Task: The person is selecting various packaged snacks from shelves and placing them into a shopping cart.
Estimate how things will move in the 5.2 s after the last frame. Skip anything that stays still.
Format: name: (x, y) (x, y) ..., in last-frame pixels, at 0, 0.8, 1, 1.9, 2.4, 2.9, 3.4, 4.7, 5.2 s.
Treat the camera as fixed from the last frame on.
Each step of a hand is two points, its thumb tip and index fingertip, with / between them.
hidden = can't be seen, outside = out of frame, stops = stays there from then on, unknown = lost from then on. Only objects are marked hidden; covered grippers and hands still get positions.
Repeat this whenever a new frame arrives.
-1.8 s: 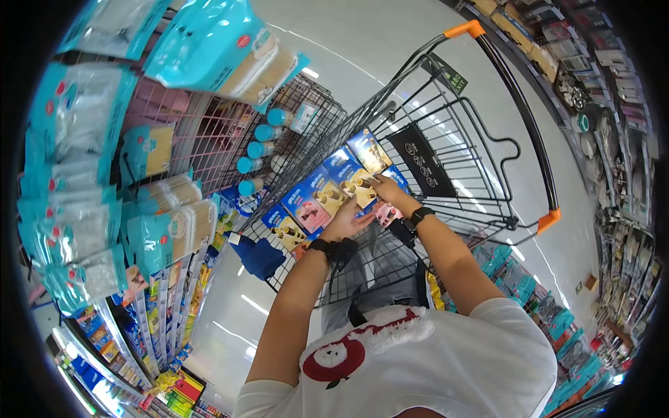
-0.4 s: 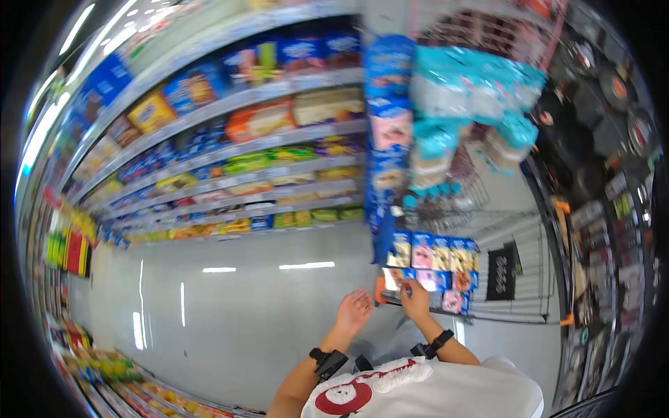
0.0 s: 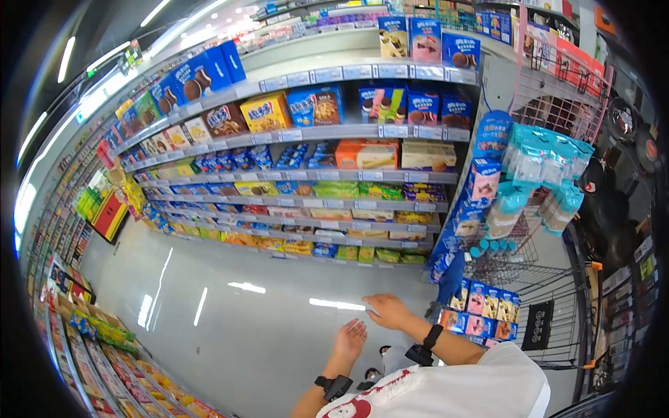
blue and yellow Oreo wafer roll box: (393, 39) (393, 39) (393, 39) (389, 38) (394, 39) (341, 33) (363, 150) (371, 293) (484, 334)
left hand: (350, 323)/(357, 320) (348, 70)/(397, 79) (336, 65)/(381, 73) (352, 48)/(344, 42) (357, 52)/(351, 45) (339, 43)/(328, 30) (339, 136)/(339, 125) (363, 290)/(377, 280) (480, 341)/(481, 335)
right hand: (371, 312)/(366, 300) (389, 194)/(387, 187) (393, 191)/(392, 186) (385, 28)/(381, 10) (392, 28)/(386, 14) (346, 34)/(329, 23) (365, 141)/(365, 129) (387, 298)/(392, 287) (491, 347)/(501, 336)

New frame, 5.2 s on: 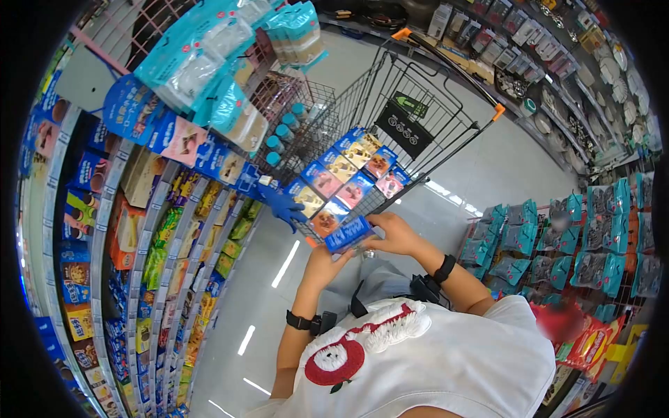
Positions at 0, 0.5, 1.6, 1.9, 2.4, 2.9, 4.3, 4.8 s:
blue and yellow Oreo wafer roll box: (348, 235) (351, 213) (376, 141) (367, 139) stops
left hand: (350, 251)/(345, 243) (343, 218)/(345, 223) (378, 141)/(380, 143) (374, 148)/(378, 150) (365, 154)/(371, 155) (312, 318)/(312, 309) (98, 400)/(95, 394) unknown
right hand: (367, 244)/(364, 221) (358, 212)/(363, 196) (382, 142)/(382, 142) (380, 141)/(379, 140) (383, 148)/(381, 150) (322, 266)/(317, 264) (133, 285)/(127, 283) unknown

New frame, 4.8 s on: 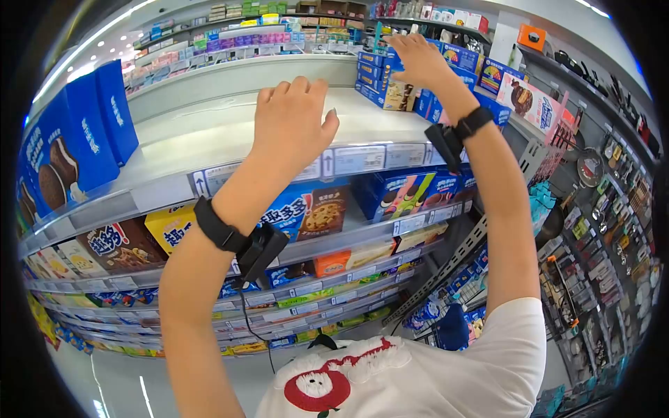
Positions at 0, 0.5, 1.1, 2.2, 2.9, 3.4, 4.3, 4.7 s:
blue and yellow Oreo wafer roll box: (401, 84) (397, 83) (451, 121) outside (526, 388) (522, 364) (482, 341) (469, 346)
left hand: (328, 111)/(320, 92) (327, 114)/(314, 92) (378, 111)/(384, 67) outside (515, 397)/(503, 391) (514, 372)/(508, 372) (473, 350)/(462, 344) (462, 355)/(448, 356)
right hand: (397, 70)/(389, 37) (413, 69)/(397, 46) (460, 107)/(464, 73) outside (514, 394)/(512, 388) (517, 364)/(513, 363) (483, 342)/(476, 344) (472, 346)/(466, 344)

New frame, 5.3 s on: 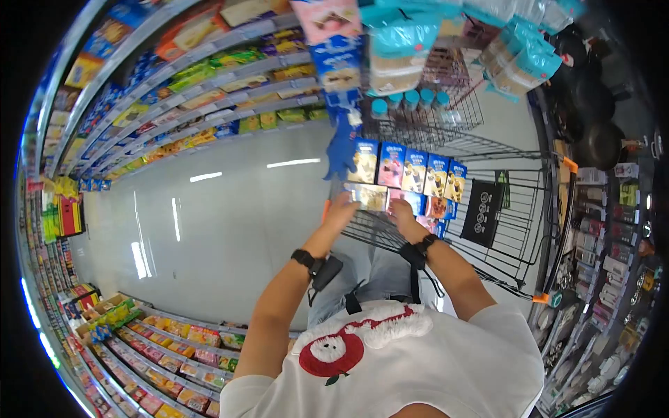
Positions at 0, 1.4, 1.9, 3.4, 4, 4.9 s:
blue and pink Oreo box: hidden hidden hidden hidden (192, 113) (221, 230)
left hand: (356, 202)/(354, 195) (131, 67)/(128, 57) unknown
right hand: (389, 203)/(389, 199) (181, 70)/(178, 61) unknown

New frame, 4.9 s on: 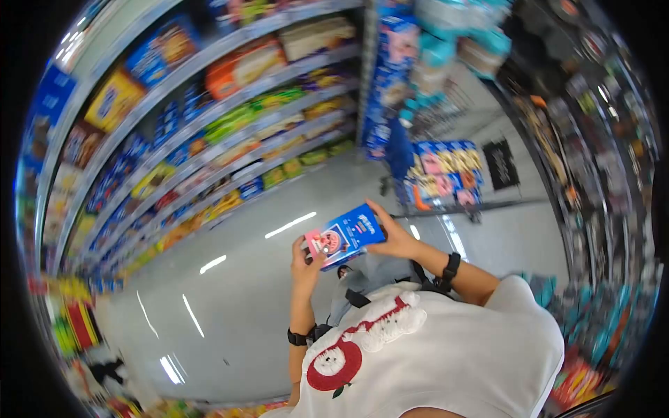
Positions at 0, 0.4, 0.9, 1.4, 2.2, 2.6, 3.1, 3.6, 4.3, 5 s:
blue and pink Oreo box: (344, 236) (421, 209) (459, 178) (450, 184) hidden hidden hidden hidden hidden hidden
left hand: (324, 253)/(304, 236) (399, 224)/(385, 208) (460, 174)/(452, 171) (453, 180)/(446, 179) (396, 199)/(398, 195) (292, 272)/(296, 265) (222, 130)/(222, 124) outside outside (137, 34)/(128, 28)
right hand: (368, 249)/(368, 200) (444, 199)/(443, 189) (469, 171)/(466, 176) (461, 179)/(458, 184) (426, 175)/(425, 175) (329, 255)/(315, 249) (270, 110)/(261, 103) unknown

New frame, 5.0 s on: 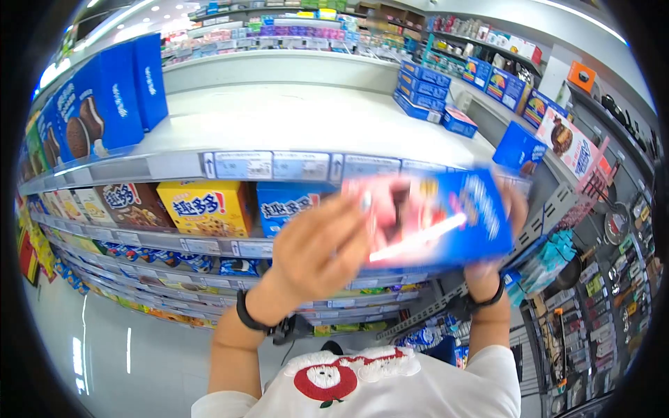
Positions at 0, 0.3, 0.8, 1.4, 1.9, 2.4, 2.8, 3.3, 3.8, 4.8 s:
blue and pink Oreo box: (426, 218) (365, 289) (356, 335) outside outside (522, 393) (518, 376) (504, 373) (501, 365) (520, 390)
left hand: (363, 236)/(369, 226) (320, 297)/(325, 290) (329, 340)/(334, 322) outside outside (498, 390)/(496, 384) (498, 383)/(494, 377) (496, 374)/(485, 374) (490, 374)/(486, 380) (416, 417)/(417, 409)
right hand: (466, 270)/(504, 181) (378, 330)/(411, 277) (367, 359)/(392, 324) outside outside (516, 406)/(517, 402) (512, 380)/(507, 382) (495, 383)/(488, 388) (487, 376)/(484, 381) (440, 411)/(437, 406)

